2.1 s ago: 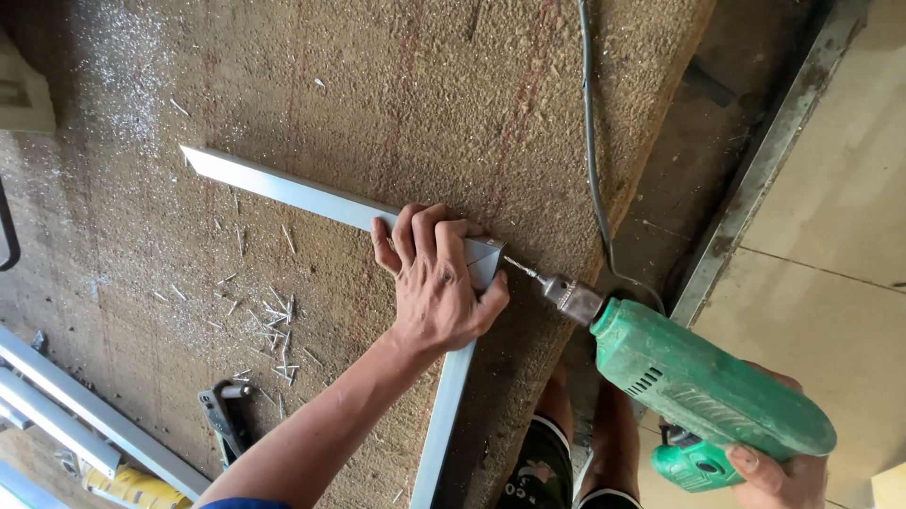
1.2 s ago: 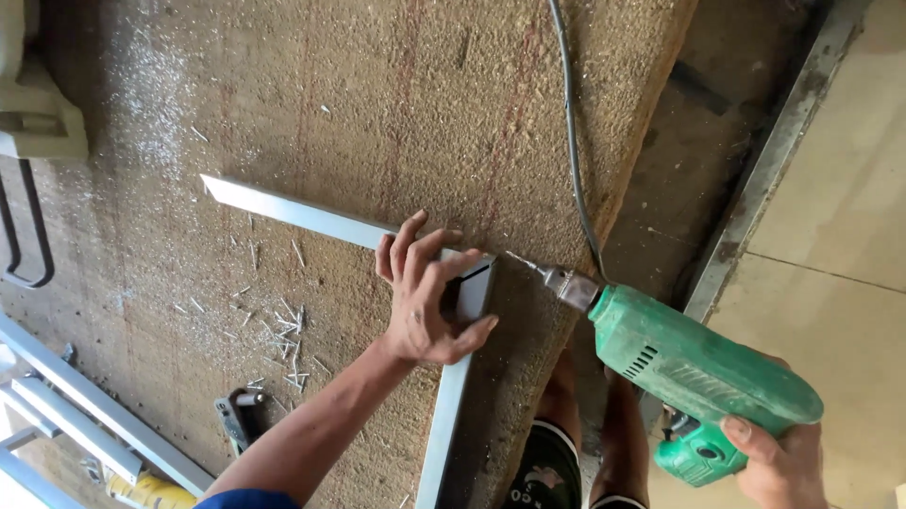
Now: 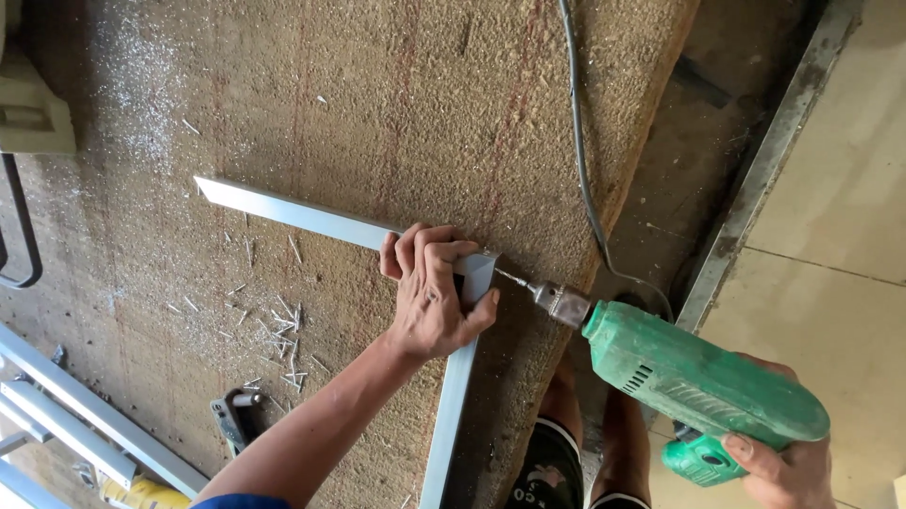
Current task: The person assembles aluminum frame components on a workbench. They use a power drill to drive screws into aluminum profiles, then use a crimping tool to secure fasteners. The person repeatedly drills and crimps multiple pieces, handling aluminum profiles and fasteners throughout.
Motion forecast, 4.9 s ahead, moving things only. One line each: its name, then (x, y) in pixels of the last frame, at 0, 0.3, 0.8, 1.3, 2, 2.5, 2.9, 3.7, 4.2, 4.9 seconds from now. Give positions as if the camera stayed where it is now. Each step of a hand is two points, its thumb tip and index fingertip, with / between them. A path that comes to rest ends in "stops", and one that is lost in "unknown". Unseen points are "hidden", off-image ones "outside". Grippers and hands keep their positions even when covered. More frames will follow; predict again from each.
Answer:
green power drill: (691, 382) (696, 370) (702, 339) (710, 336) (710, 340) (704, 339) (701, 343) (700, 338) (672, 337) (678, 335)
right hand: (734, 436)/(739, 362) (743, 422)/(740, 352) (747, 386)/(732, 311) (751, 384)/(745, 311) (747, 386)/(747, 310) (739, 388)/(741, 310) (731, 389)/(738, 312) (729, 385)/(732, 310) (694, 384)/(706, 308) (712, 388)/(712, 332)

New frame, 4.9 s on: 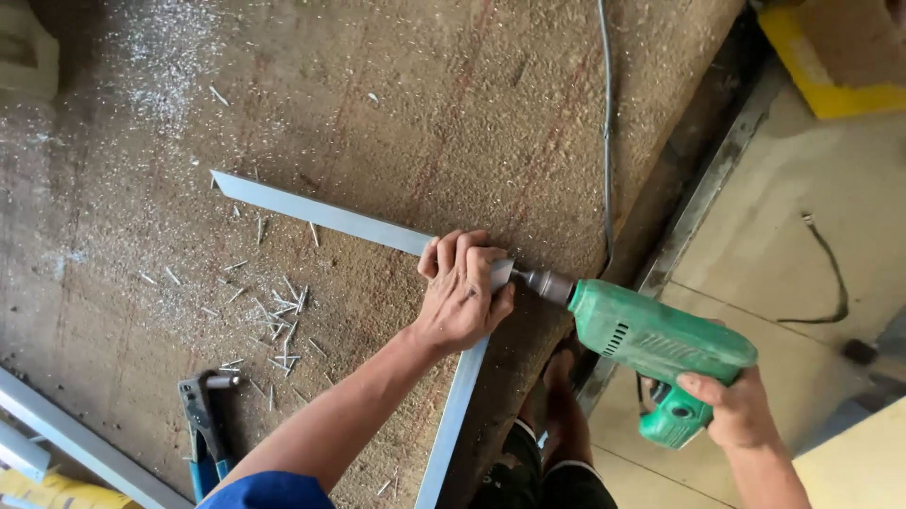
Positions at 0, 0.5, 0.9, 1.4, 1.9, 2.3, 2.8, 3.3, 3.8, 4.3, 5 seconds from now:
green power drill: (651, 339) (680, 180) (540, 65) stops
blue-handled rivet gun: (205, 441) (205, 441) (205, 441) (205, 441) (225, 445) outside outside outside outside (573, 372) (566, 374)
small silver rivet: hidden hidden hidden hidden hidden outside outside outside (535, 422) (522, 275) (518, 278)
left hand: (511, 287)/(496, 253) (519, 296)/(497, 269) (525, 303)/(505, 243) (279, 454)/(238, 458) (262, 458)/(241, 460) outside outside outside outside (537, 309)/(477, 235) (503, 293)/(477, 251)
right hand: (681, 380)/(679, 338) (727, 174)/(704, 190) outside (436, 107)/(423, 102) (284, 354)/(289, 348) outside outside outside outside (595, 376)/(555, 343) (593, 372)/(545, 350)

